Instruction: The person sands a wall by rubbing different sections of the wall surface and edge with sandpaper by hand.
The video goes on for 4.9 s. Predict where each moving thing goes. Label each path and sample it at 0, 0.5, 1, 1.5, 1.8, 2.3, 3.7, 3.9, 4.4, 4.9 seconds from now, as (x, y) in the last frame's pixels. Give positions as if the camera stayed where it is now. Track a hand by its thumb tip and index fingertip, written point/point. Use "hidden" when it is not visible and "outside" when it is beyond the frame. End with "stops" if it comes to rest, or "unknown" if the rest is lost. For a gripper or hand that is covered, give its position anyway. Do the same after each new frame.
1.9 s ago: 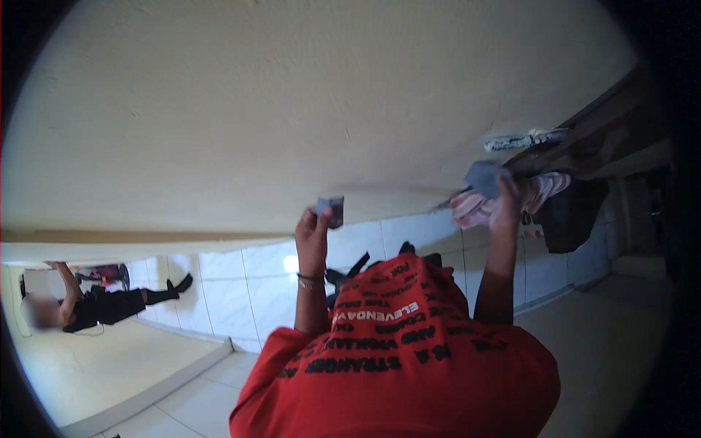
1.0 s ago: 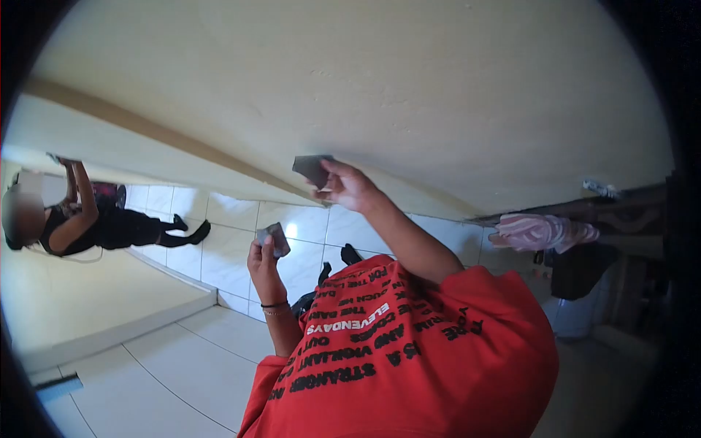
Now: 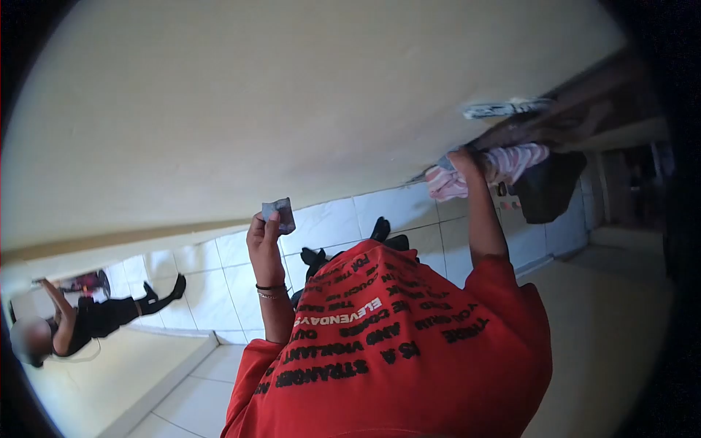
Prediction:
larger gray sandpaper sheet: (450, 161) (298, 195) (258, 201) (437, 162) (404, 165) (224, 210) (256, 201) (204, 214) (402, 165) (363, 163)
small folded gray sandpaper piece: (278, 216) (200, 284) (192, 270) (253, 228) (234, 244) (195, 277) (192, 284) (190, 293) (244, 231) (228, 244)
left hand: (273, 214)/(278, 215) (194, 285)/(200, 284) (185, 271)/(191, 269) (245, 226)/(253, 225) (227, 242)/(234, 241) (189, 277)/(196, 277) (187, 284)/(193, 282) (185, 293)/(192, 292) (239, 228)/(245, 225) (222, 243)/(229, 240)
right hand: (446, 146)/(448, 140) (289, 192)/(295, 184) (252, 198)/(257, 187) (437, 157)/(441, 154) (391, 168)/(400, 169) (218, 212)/(232, 210) (248, 202)/(258, 199) (199, 215)/(207, 209) (410, 158)/(406, 156) (372, 152)/(371, 147)

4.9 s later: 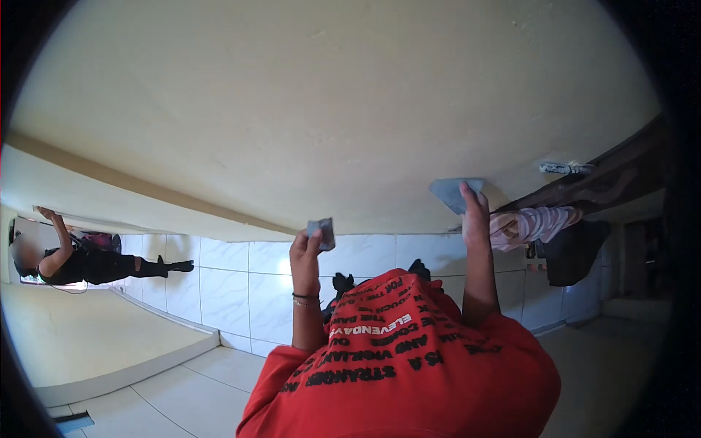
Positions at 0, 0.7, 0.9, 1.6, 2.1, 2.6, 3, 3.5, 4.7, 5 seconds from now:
larger gray sandpaper sheet: (455, 194) (367, 176) (376, 204) (402, 268) (381, 272) (307, 270) (287, 250) (237, 218) (223, 207) (186, 181)
small folded gray sandpaper piece: (321, 234) (240, 272) (264, 261) (374, 276) (362, 281) (292, 278) (297, 264) (300, 205) (310, 266) (348, 270)
left hand: (317, 231)/(321, 231) (233, 270)/(239, 271) (258, 258)/(265, 257) (365, 270)/(374, 270) (359, 278)/(361, 280) (288, 272)/(292, 273) (279, 257)/(285, 257) (234, 222)/(236, 220) (220, 200)/(224, 194) (186, 177)/(179, 172)
right hand: (466, 185)/(460, 183) (380, 162)/(373, 160) (387, 196)/(381, 192) (395, 273)/(383, 267) (399, 264)/(395, 250) (301, 280)/(308, 281) (304, 267)/(307, 275) (307, 200)/(310, 209) (316, 268)/(314, 269) (357, 271)/(351, 272)

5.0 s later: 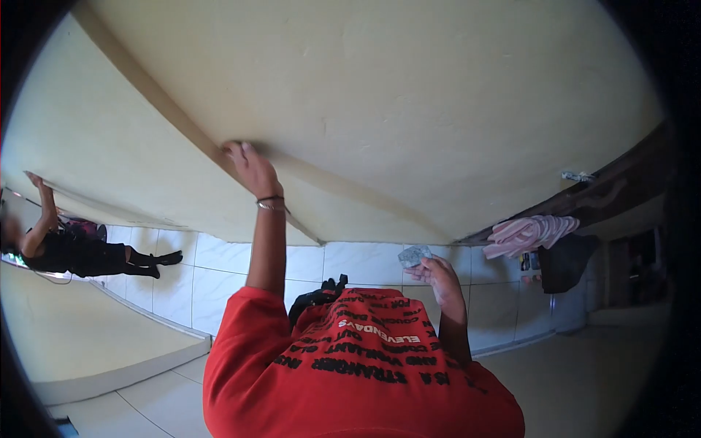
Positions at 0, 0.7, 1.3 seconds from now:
larger gray sandpaper sheet: (241, 151) (205, 105) (183, 94)
small folded gray sandpaper piece: (415, 257) (415, 258) (367, 247)
left hand: (246, 145)/(231, 141) (235, 104)/(188, 100) (200, 88)/(167, 83)
right hand: (426, 257)/(415, 260) (426, 257)/(414, 259) (378, 246)/(374, 255)

